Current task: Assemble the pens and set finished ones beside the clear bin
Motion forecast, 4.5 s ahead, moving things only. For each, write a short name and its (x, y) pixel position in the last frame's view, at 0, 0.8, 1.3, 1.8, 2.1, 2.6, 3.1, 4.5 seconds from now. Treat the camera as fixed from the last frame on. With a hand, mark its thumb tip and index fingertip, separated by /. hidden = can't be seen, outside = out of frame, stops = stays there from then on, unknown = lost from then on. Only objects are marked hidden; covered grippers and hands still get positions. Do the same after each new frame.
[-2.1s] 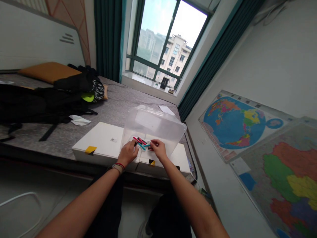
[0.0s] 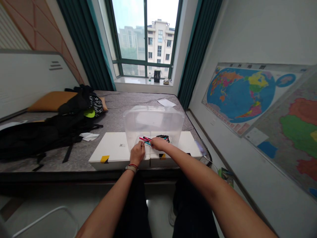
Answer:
right hand: (154, 148)/(153, 148) (151, 143)/(150, 143) (148, 144)/(147, 143) stops

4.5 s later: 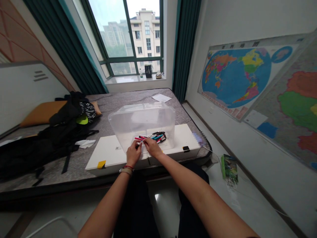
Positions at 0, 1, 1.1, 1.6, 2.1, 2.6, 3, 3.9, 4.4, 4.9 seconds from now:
right hand: (145, 143)/(142, 142) (146, 142)/(143, 142) (145, 142)/(143, 142) (145, 141)/(142, 140) (145, 142)/(142, 142) (145, 143)/(141, 143) (146, 141)/(143, 140) (145, 142)/(143, 142) (147, 139)/(144, 137) (158, 143)/(155, 143)

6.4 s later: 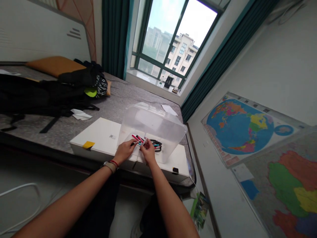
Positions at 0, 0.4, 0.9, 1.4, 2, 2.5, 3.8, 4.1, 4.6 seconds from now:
clear pen with black ends: (135, 142) (138, 139) (141, 140) (140, 139) (138, 141) (137, 139) (140, 144) stops
left hand: (137, 144)/(137, 142) (141, 135)/(142, 136) (144, 137)/(144, 138) (142, 137)/(143, 138) (136, 140)/(136, 140) (137, 141)/(138, 139) (139, 145)/(139, 138) (140, 146)/(140, 142) (140, 147)/(140, 143)
right hand: (141, 145)/(144, 138) (139, 147)/(139, 142) (140, 146)/(140, 141) (140, 146)/(140, 141) (144, 143)/(144, 140) (147, 143)/(148, 141) (148, 143)/(148, 142) (148, 142)/(148, 144) (146, 141)/(147, 145)

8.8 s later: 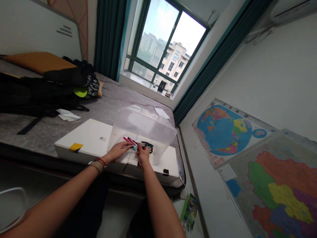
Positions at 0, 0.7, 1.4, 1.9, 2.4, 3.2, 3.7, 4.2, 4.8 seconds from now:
clear pen with black ends: (135, 145) (134, 145) (135, 137) (130, 135) (133, 135) (135, 139) stops
left hand: (132, 146)/(133, 145) (132, 147)/(133, 147) (128, 141)/(129, 141) (126, 142)/(126, 139) (127, 144)/(128, 142) stops
right hand: (139, 143)/(138, 147) (139, 143)/(138, 148) (144, 142)/(139, 145) (143, 135)/(141, 142) (149, 152)/(147, 151) (149, 145)/(148, 143) (149, 145)/(148, 145) (152, 143)/(150, 140) (149, 143)/(149, 141)

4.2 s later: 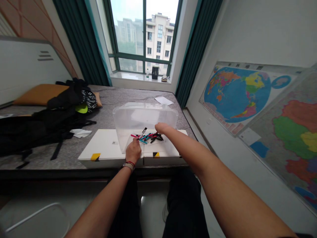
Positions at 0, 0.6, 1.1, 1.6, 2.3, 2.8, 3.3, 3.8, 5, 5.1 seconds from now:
clear pen with black ends: (143, 134) (142, 134) (142, 134) (134, 134) (132, 134) (130, 134) (133, 136) (139, 136) hidden hidden
left hand: (139, 141)/(138, 140) (138, 142)/(138, 140) (139, 141)/(137, 139) (134, 140)/(133, 138) (132, 141)/(131, 138) (133, 138)/(131, 137) (136, 141)/(132, 141) (135, 144)/(137, 143) (148, 136)/(149, 137) (148, 136)/(148, 137)
right hand: (159, 132)/(158, 131) (157, 133)/(157, 131) (155, 132)/(153, 130) (148, 140)/(148, 140) (155, 155)/(150, 149) (155, 157)/(151, 150) (155, 157)/(152, 152) (153, 145)/(151, 138) (155, 141)/(155, 136) (155, 141)/(155, 136)

